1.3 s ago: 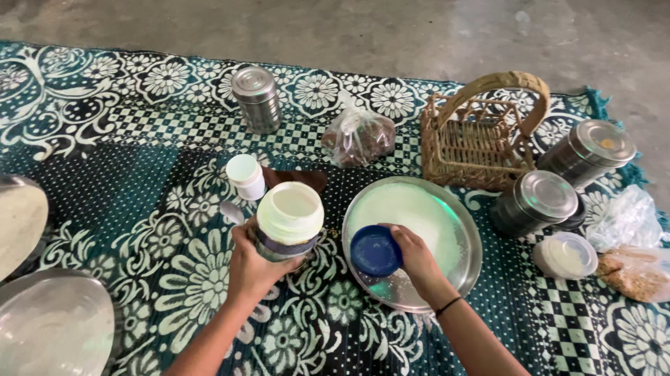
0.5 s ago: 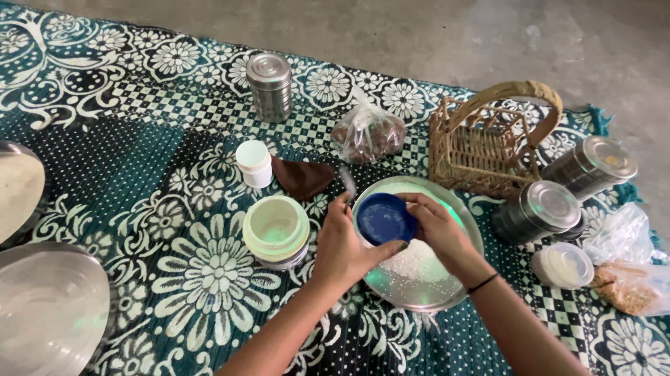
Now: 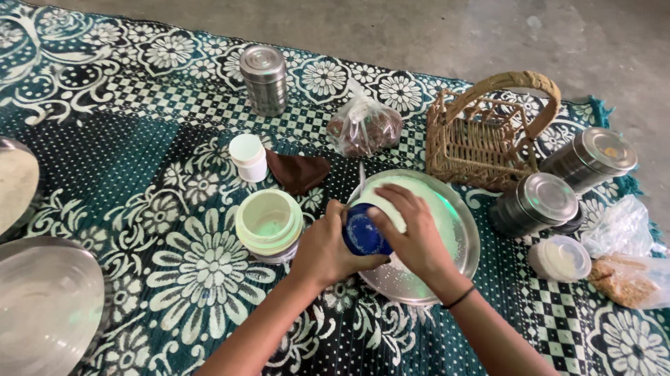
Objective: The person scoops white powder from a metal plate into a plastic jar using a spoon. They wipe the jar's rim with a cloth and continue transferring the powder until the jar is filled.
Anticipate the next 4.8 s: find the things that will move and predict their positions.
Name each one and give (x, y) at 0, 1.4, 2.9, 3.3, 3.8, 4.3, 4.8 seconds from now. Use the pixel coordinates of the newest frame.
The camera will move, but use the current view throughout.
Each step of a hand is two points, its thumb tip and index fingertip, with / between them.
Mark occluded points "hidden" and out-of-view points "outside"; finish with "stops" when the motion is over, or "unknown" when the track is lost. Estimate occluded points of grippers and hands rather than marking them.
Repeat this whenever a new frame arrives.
blue plastic lid: (366, 230) (392, 200) (425, 209) (424, 211) (422, 213) (415, 207) (417, 205)
metal spoon: (362, 178) (425, 199) (430, 209) (447, 195) (436, 210) (445, 192) (446, 190)
left hand: (384, 261)/(342, 222) (404, 238)/(388, 169) (431, 252)/(429, 179) (430, 255)/(433, 180) (433, 255)/(435, 185) (425, 256)/(431, 172) (431, 256)/(431, 170)
right hand: (374, 213)/(379, 192) (441, 201)/(435, 205) (459, 220)/(442, 203) (479, 205)/(463, 188) (467, 220)/(451, 203) (468, 207)/(456, 194) (473, 210)/(457, 191)

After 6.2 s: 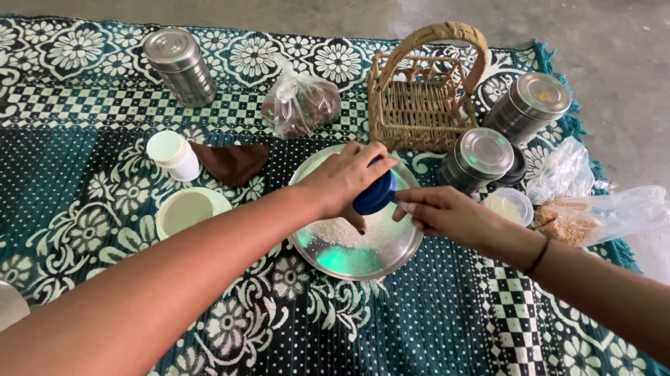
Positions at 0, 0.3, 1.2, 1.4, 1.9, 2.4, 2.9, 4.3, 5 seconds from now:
blue plastic lid: (375, 190) (376, 187) (362, 172) (346, 181) (344, 172) (337, 170) (354, 163) (361, 177) (362, 169)
metal spoon: (394, 195) (393, 210) (388, 201) (381, 178) (366, 161) (353, 185) (363, 198) (381, 187) (387, 193)
left hand: (357, 232)/(395, 159) (359, 231)/(396, 157) (386, 199)/(364, 153) (340, 143)/(362, 169) (335, 129)/(356, 168) (324, 131)/(345, 159) (349, 137)/(343, 136) (355, 220)/(389, 156) (382, 207)/(378, 139)
right hand: (413, 206)/(395, 197) (411, 218)/(393, 209) (414, 206)/(398, 204) (414, 194)/(399, 180) (415, 189)/(383, 161) (396, 194)/(367, 176) (380, 206)/(367, 199) (394, 189)/(376, 189) (406, 196)/(392, 196)

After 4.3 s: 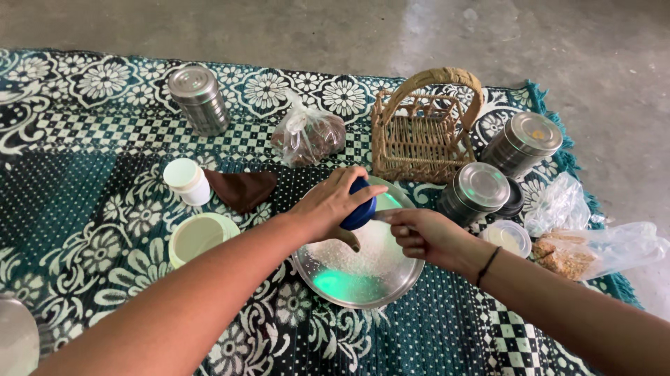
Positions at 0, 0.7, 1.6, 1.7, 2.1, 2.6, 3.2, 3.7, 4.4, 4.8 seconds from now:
white plastic jar with blue label: (203, 239) (203, 239) (203, 239) (203, 239) (203, 239) (203, 239) (163, 248) (245, 258) (267, 216) (263, 195)
blue plastic lid: (359, 206) (360, 198) (370, 198) (365, 192) (335, 186) (291, 194) (256, 185) stops
metal spoon: (378, 216) (385, 222) (383, 222) (387, 214) (369, 187) (315, 189) (299, 206) (306, 248) (296, 231) (317, 209)
left hand: (353, 250)/(385, 188) (380, 237)/(375, 171) (371, 248)/(396, 174) (372, 243)/(387, 168) (346, 195)/(334, 160) (289, 190)/(263, 158) (184, 304)/(210, 204) (249, 300)/(278, 225) (279, 271)/(287, 207) (284, 250)/(298, 194)
right hand: (391, 219)/(373, 218) (403, 226)/(390, 225) (401, 227)/(381, 224) (406, 219)/(387, 215) (371, 202)/(361, 220) (311, 195)/(323, 203) (312, 215)/(315, 221) (344, 253)/(330, 244) (324, 238)/(305, 226) (352, 225)/(327, 209)

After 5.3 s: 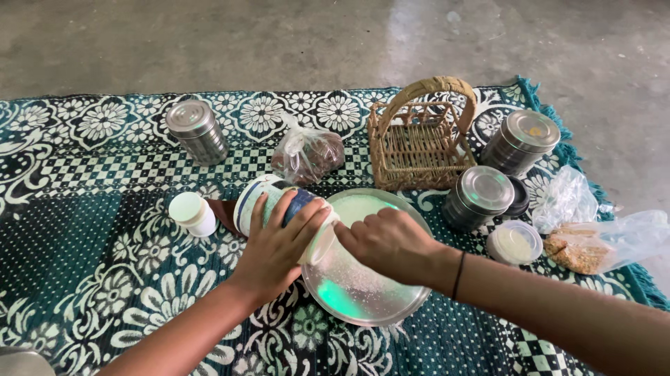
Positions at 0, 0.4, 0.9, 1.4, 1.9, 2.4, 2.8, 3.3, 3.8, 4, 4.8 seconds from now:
white plastic jar with blue label: (286, 217) (297, 209) (310, 206) (316, 207) (311, 201) (331, 219) (336, 230) (332, 228) (308, 197) (344, 185) (383, 182)
metal spoon: (342, 226) (356, 223) (353, 239) hidden hidden hidden (327, 237) (359, 232) (390, 229) (410, 238) (428, 224)
left hand: (300, 268)/(325, 209) (311, 259)/(333, 200) (323, 255)/(343, 199) (330, 250)/(339, 186) (334, 244)/(343, 186) (337, 267)/(331, 195) (335, 277)/(333, 206) (329, 282)/(332, 212) (324, 241)/(365, 210) (331, 224)/(392, 220) (342, 208)/(421, 224)
right hand: (363, 242)/(340, 223) (373, 221)/(360, 232) (366, 238)/(366, 252) (353, 221)/(355, 217) (340, 224)/(346, 224) (356, 229)/(351, 220) (354, 248)/(351, 239) (352, 254)/(344, 240) (417, 230)/(412, 230) (428, 235)/(423, 247) (434, 226)/(438, 234)

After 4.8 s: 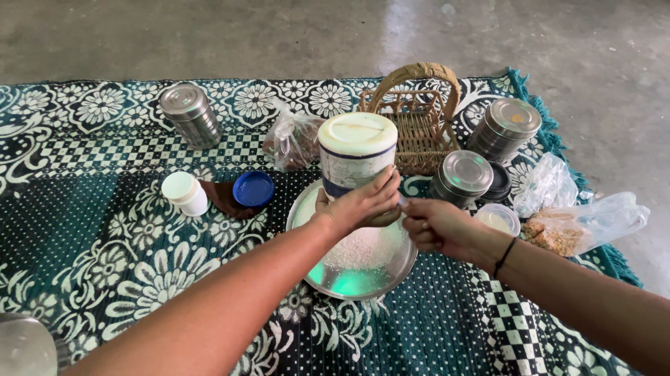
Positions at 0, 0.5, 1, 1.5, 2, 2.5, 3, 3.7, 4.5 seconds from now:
white plastic jar with blue label: (358, 161) (355, 161) (350, 154) (352, 154) (357, 163) (290, 172) (247, 193) (225, 237) (199, 232)
blue plastic lid: (253, 189) (253, 189) (253, 189) (253, 189) (253, 189) (253, 189) (256, 189) (259, 188) (280, 178)
metal spoon: (403, 203) (400, 211) (395, 209) (404, 185) (406, 199) (397, 235) (398, 259) hidden hidden
left hand: (321, 188)/(397, 203) (320, 192)/(385, 206) (318, 188)/(390, 192) (320, 188)/(392, 194) (325, 193)/(391, 202) (297, 224)/(344, 181) (268, 231)/(284, 164) (249, 252)/(196, 218) (221, 250)/(169, 218)
right hand: (409, 205)/(411, 213) (406, 215)/(409, 224) (398, 217)/(399, 226) (402, 205)/(404, 217) (402, 212)/(399, 221) (419, 244)/(423, 263) (423, 246)/(435, 259) (286, 216)/(270, 172) (249, 202)/(241, 191)

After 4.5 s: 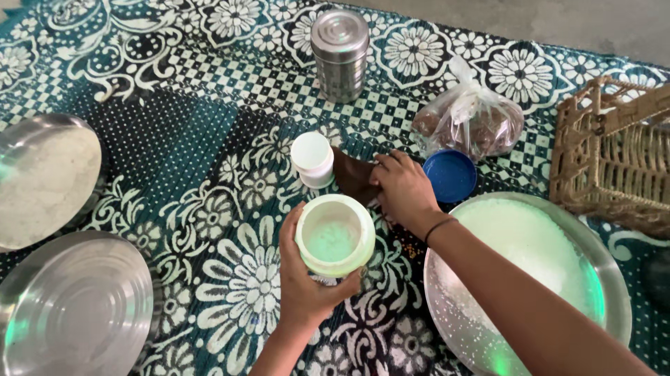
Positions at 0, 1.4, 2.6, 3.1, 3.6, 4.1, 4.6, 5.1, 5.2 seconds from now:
white plastic jar with blue label: (334, 238) (279, 287) (303, 315) (306, 323) (315, 342) (334, 344) (320, 314) stops
brown cloth: (356, 178) outside outside outside (372, 373) (400, 337) outside outside outside
left hand: (358, 272)/(301, 207) (313, 324)/(248, 243) (357, 375)/(240, 278) outside/(255, 277) outside/(268, 278) outside/(272, 285) outside/(251, 267) (368, 373)/(255, 272) (370, 368)/(251, 278)
right hand: (380, 193)/(374, 176) (326, 350)/(315, 303) (359, 322)/(360, 258) (379, 298)/(366, 264) (392, 262)/(374, 276) (408, 246)/(377, 249) (408, 250)/(390, 266) (388, 286)/(390, 261) (383, 296)/(385, 259)

